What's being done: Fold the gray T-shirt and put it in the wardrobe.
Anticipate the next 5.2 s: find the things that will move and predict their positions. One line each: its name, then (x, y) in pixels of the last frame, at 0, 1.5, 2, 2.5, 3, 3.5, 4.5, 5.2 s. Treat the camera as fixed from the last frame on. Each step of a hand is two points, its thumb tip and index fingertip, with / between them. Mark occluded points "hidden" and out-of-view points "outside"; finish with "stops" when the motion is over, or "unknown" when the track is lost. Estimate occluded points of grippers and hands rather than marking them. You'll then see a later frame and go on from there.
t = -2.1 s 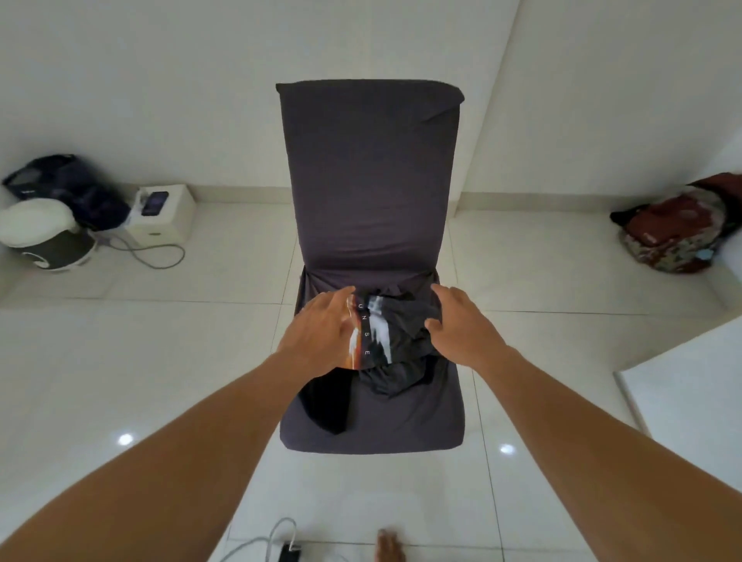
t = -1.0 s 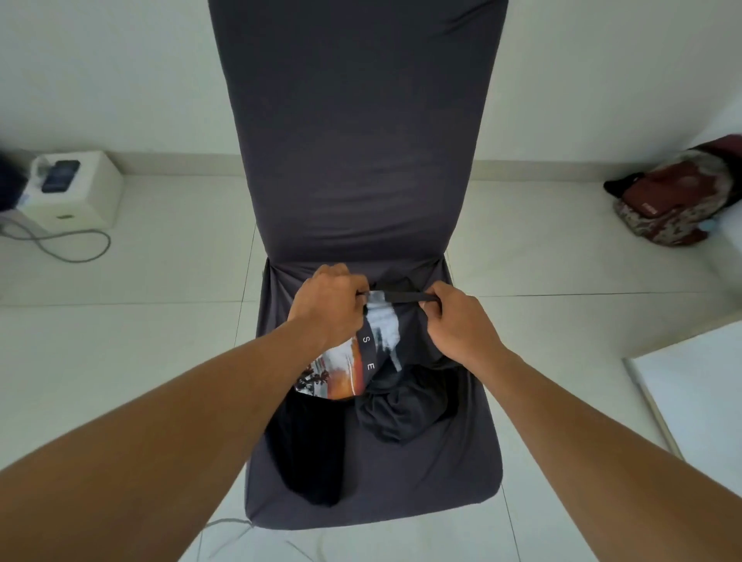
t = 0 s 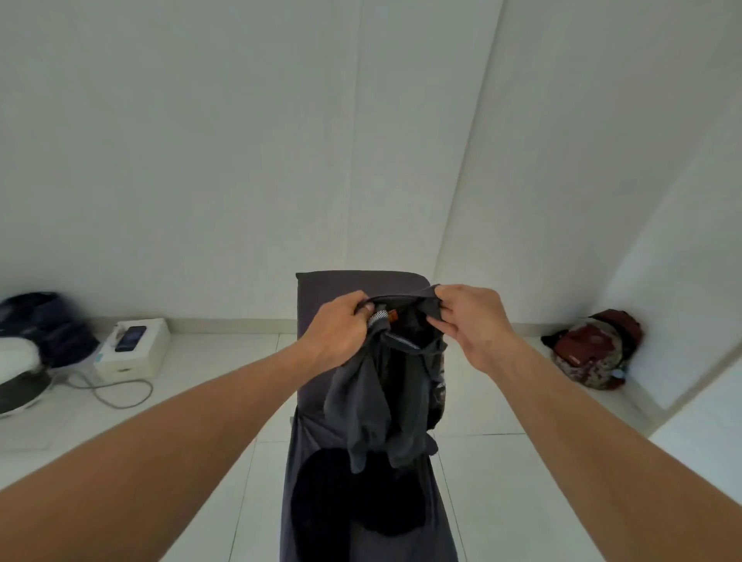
gray printed T-shirt: (385, 382) (653, 537) (569, 526) (522, 480) (469, 561) outside outside (364, 476)
left hand: (368, 303)/(369, 321) (381, 290)/(364, 283) (344, 300)/(307, 305) (237, 219)/(213, 244) (175, 222)/(188, 237) (209, 283)/(210, 296) (241, 457)/(242, 461) (275, 419)/(278, 421)
right hand: (437, 295)/(428, 294) (603, 273)/(593, 273) (592, 249)/(576, 261) (572, 201)/(585, 240) (638, 262)/(614, 252) (651, 295)/(626, 304) (505, 422)/(529, 443) (427, 395)/(440, 405)

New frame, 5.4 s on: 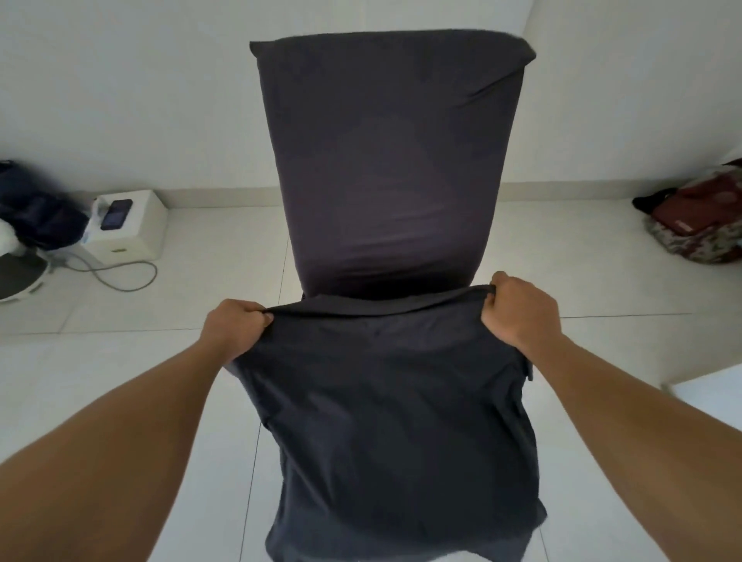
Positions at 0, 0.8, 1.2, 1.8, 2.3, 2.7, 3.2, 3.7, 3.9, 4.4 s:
gray printed T-shirt: (394, 429) (388, 417) (387, 413) (365, 401) (367, 406) (360, 408) (355, 404) (337, 404) (336, 404) (345, 388)
left hand: (265, 314)/(274, 316) (317, 339)/(318, 325) (332, 304)/(325, 308) (318, 312)/(314, 311) (301, 346)/(299, 340) (299, 354)/(308, 345) (294, 331)/(291, 337) (235, 354)/(257, 352) (276, 324)/(277, 329) (318, 291)/(331, 292)
right hand: (497, 293)/(499, 296) (439, 382)/(471, 377) (435, 429)/(475, 428) (306, 484)/(359, 517) outside/(297, 561) (276, 531)/(296, 546) outside outside outside outside

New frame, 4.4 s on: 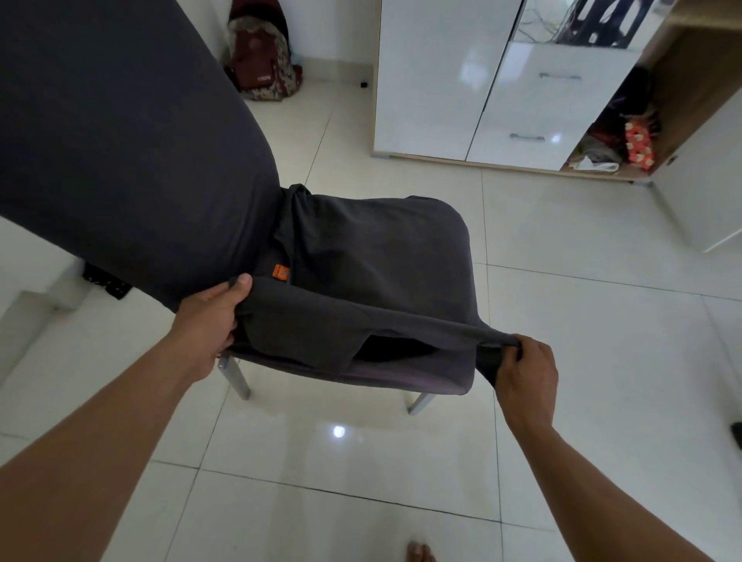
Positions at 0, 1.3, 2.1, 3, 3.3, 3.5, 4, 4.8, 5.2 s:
gray printed T-shirt: (365, 278) (390, 259) (383, 272) (387, 251) (389, 247) (387, 247) (382, 243) (388, 242) (394, 252)
left hand: (249, 271)/(246, 274) (314, 235)/(311, 216) (308, 196)/(289, 176) (308, 163)/(304, 163) (297, 166)/(321, 152) (299, 162)/(317, 150) (289, 145)/(308, 130) (289, 144)/(304, 138) (299, 172)/(313, 165)
right hand: (519, 347)/(506, 344) (469, 260)/(479, 256) (440, 202)/(436, 192) (449, 209)/(458, 200) (461, 208)/(457, 206) (462, 211)/(459, 202) (490, 225)/(487, 226) (519, 237)/(518, 234) (529, 247)/(524, 251)

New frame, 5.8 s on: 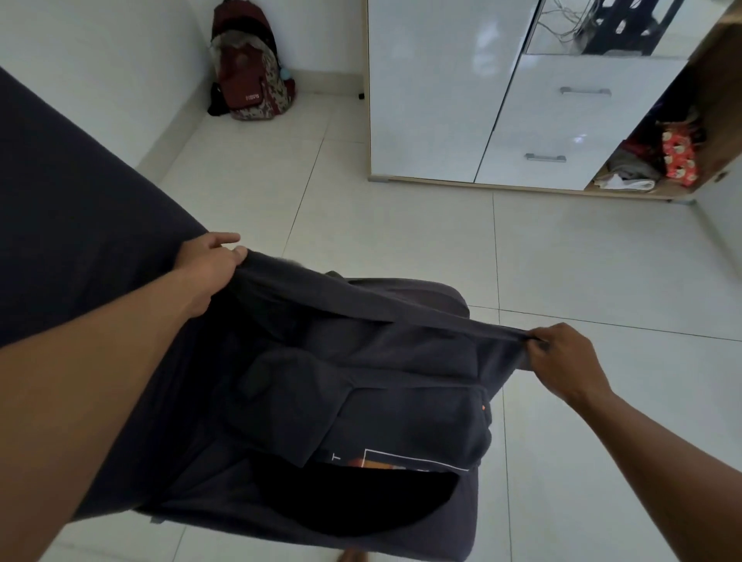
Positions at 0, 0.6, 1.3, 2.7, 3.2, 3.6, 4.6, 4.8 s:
gray printed T-shirt: (365, 371) (358, 381) (354, 387) (341, 398) (359, 395) (346, 400) (356, 382) (353, 380)
left hand: (245, 244)/(244, 230) (223, 272)/(222, 258) (242, 331)/(236, 320) (225, 317)/(219, 323) (237, 345)/(230, 347) (197, 345)/(212, 351) (236, 281)/(243, 282) (258, 281)/(262, 288)
right hand: (541, 346)/(529, 358) (520, 415)/(514, 397) (507, 443)/(507, 415) (370, 413)/(383, 422) (332, 319)/(352, 314) (324, 325)/(329, 312) (343, 282)/(340, 271) (349, 279)/(339, 261)

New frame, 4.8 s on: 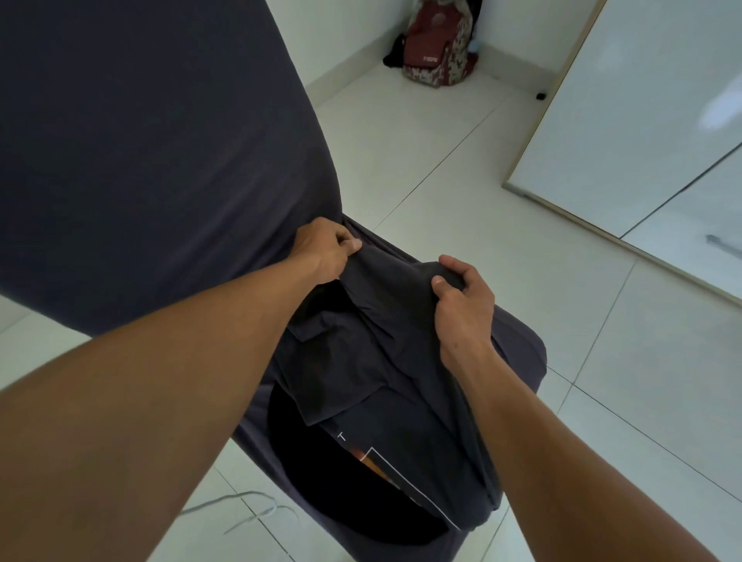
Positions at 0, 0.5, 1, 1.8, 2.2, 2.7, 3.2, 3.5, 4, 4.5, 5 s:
gray printed T-shirt: (394, 377) (383, 384) (391, 411) (402, 397) (435, 429) (440, 428) (434, 431) (420, 420) (404, 404) (405, 402) (412, 414)
left hand: (356, 238)/(355, 246) (323, 243)/(326, 237) (296, 316)/(292, 321) (315, 388)/(304, 369) (403, 475)/(390, 478) (462, 514)/(461, 531) (497, 532)/(465, 547) (492, 544)/(475, 552) (466, 558)/(458, 544) (465, 556)/(480, 561) (488, 545)/(474, 541)
right hand: (441, 279)/(441, 257) (394, 340)/(399, 316) (374, 350)/(392, 317) (384, 343)/(355, 312) (461, 412)/(436, 384) (506, 481)/(507, 471) (521, 520)/(513, 498) (498, 520)/(497, 494) (497, 496)/(495, 487) (507, 446)/(511, 449) (523, 474)/(536, 483)

